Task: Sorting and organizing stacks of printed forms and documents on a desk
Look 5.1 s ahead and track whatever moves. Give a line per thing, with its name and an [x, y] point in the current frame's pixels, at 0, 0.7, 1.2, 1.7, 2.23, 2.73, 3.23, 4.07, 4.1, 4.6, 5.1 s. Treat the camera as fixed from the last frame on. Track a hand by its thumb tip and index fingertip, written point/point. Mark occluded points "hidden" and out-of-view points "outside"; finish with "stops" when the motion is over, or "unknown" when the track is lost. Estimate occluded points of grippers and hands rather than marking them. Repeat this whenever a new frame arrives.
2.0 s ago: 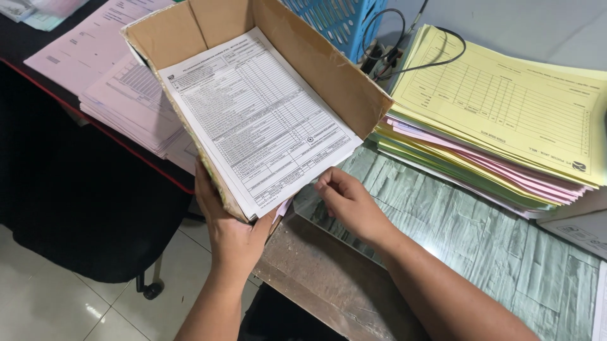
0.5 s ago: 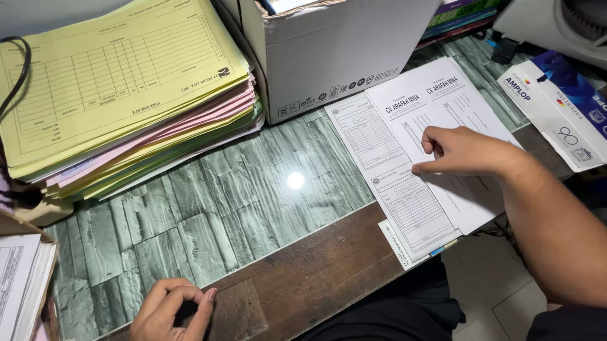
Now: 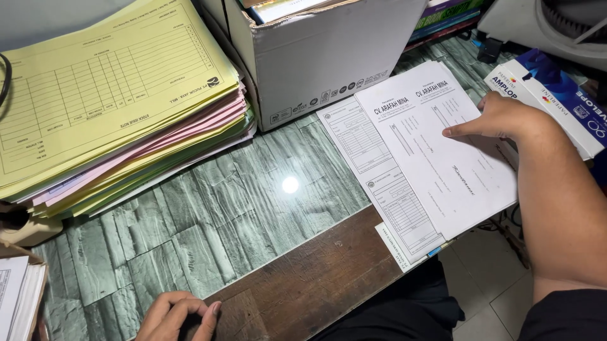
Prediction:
stack of white printed forms: [438, 147] [440, 149] [435, 169] [415, 183] [411, 181] [411, 181] [411, 181] [411, 181] [411, 181] [411, 181] [402, 180]
white ruled table sheets: hidden hidden hidden [433, 99] [435, 102] [436, 104] [433, 106] [497, 99] [506, 98] [504, 159] [415, 182]
right hand: [445, 134]/[485, 105] [448, 146]/[454, 114] [457, 162]/[445, 123] [439, 158]/[449, 140] [443, 134]/[466, 108] [444, 137]/[461, 114] [441, 140]/[460, 115] [529, 81]/[551, 52] [547, 77]/[566, 60] [543, 91]/[545, 62] [417, 149]/[435, 109]

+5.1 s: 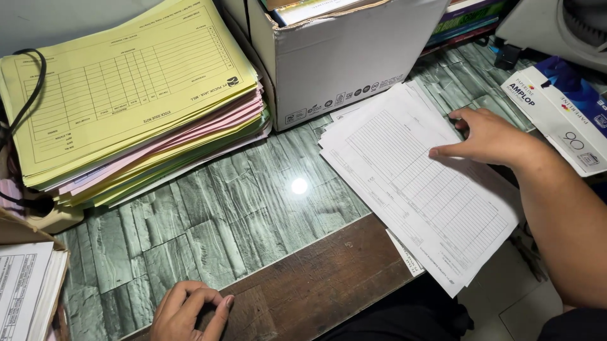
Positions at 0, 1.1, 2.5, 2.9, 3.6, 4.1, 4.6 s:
stack of white printed forms: [417, 185] [415, 189] [247, 259] [236, 181] [241, 167] [230, 155] [225, 152]
left hand: [229, 295]/[223, 304] [229, 297]/[222, 306] [151, 309]/[132, 289] [127, 232]/[105, 227] [162, 222]/[150, 215] [155, 218]/[129, 204] [149, 221]/[125, 214]
right hand: [432, 154]/[452, 114] [424, 167]/[441, 123] [392, 157]/[365, 97] [330, 146]/[325, 111] [340, 137]/[343, 113] [341, 139]/[345, 118] [334, 143]/[329, 113]

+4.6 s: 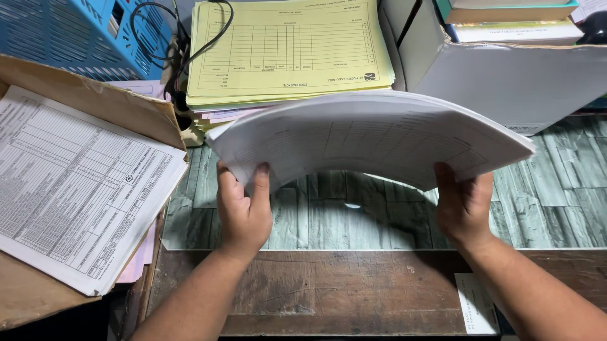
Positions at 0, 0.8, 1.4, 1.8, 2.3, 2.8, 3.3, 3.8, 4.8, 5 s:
stack of white printed forms: [365, 135] [364, 133] [362, 131] [367, 173] [342, 242] [357, 251] [373, 212] [366, 219] [376, 194] [376, 190]
left hand: [267, 168]/[252, 154] [275, 169]/[259, 159] [264, 172]/[253, 157] [262, 189]/[267, 174] [272, 243]/[271, 205] [276, 265]/[289, 222] [253, 258]/[255, 241] [173, 243]/[239, 203] [269, 218]/[256, 200] [260, 225]/[244, 204]
right hand: [445, 167]/[456, 137] [441, 168]/[451, 138] [437, 168]/[444, 148] [466, 197]/[447, 168] [438, 262]/[411, 224] [428, 258]/[410, 215] [479, 258]/[489, 251] [461, 236]/[480, 207] [469, 215]/[495, 183] [464, 220]/[491, 194]

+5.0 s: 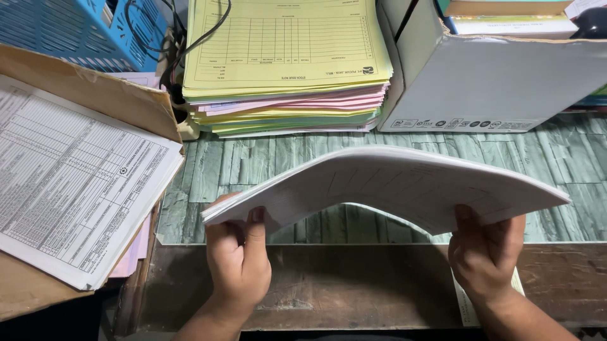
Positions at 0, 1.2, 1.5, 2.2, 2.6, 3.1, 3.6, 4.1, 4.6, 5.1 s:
stack of white printed forms: [375, 182] [306, 169] [347, 164] [380, 144] [465, 136] [406, 144] [365, 139] [368, 139] [369, 146] [367, 141]
left hand: [258, 216]/[241, 196] [274, 218]/[235, 182] [293, 221]/[270, 197] [309, 202]/[293, 181] [302, 236]/[291, 213] [258, 205]/[239, 171] [274, 163]/[259, 143] [271, 164]/[255, 148] [269, 164]/[254, 143] [266, 159]/[254, 139]
right hand: [461, 213]/[487, 186] [396, 270]/[403, 263] [426, 238]/[429, 210] [428, 200]/[436, 165] [479, 193]/[497, 187] [492, 191]/[509, 167] [447, 165]/[459, 138] [447, 171]/[459, 142] [449, 172]/[469, 140] [448, 172]/[477, 132]

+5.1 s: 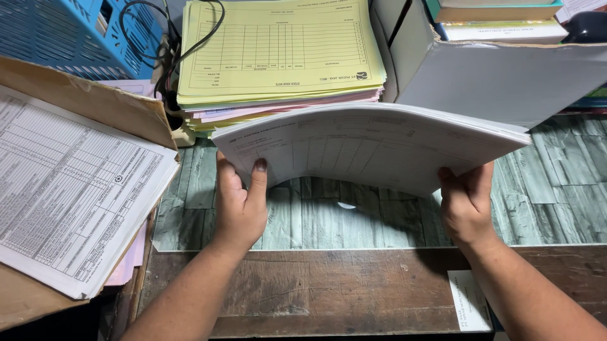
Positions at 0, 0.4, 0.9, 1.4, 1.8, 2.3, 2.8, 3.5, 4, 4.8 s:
stack of white printed forms: [360, 145] [360, 151] [362, 145] [357, 181] [257, 213] [112, 217] [26, 221] [12, 222] [23, 226] outside
left hand: [259, 165]/[247, 145] [256, 162]/[242, 141] [255, 159]/[254, 137] [243, 176]/[255, 162] [156, 225]/[193, 222] [190, 302]/[212, 307] outside [119, 303]/[128, 305] outside outside
right hand: [442, 175]/[470, 135] [444, 172]/[465, 136] [449, 167]/[455, 143] [464, 188]/[465, 162] [375, 218]/[361, 189] [227, 221]/[222, 183] [138, 237]/[143, 204] [128, 230]/[131, 200] [160, 237]/[150, 232] [152, 230]/[158, 227]

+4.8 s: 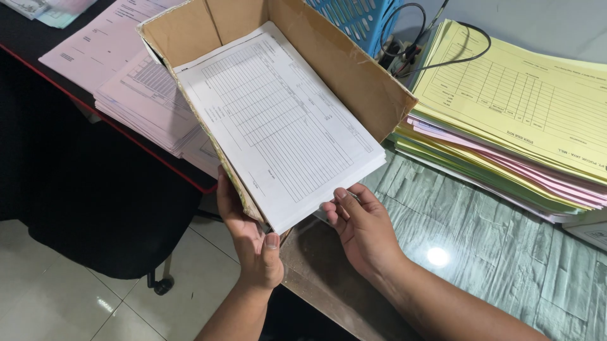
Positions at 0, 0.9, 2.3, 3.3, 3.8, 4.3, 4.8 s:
stack of white printed forms: [280, 128] [286, 108] [282, 112] [284, 118] stops
white forms with round logos: hidden hidden [461, 301] [569, 319] outside outside [572, 157]
left hand: [272, 237]/[223, 174] [330, 184]/[334, 167] [330, 182]/[334, 168] [494, 265]/[504, 260] [565, 219]/[583, 197] [522, 202]/[531, 177] [480, 191]/[481, 183]
right hand: [340, 193]/[344, 194] [331, 176]/[332, 182] outside outside outside outside [596, 255]/outside

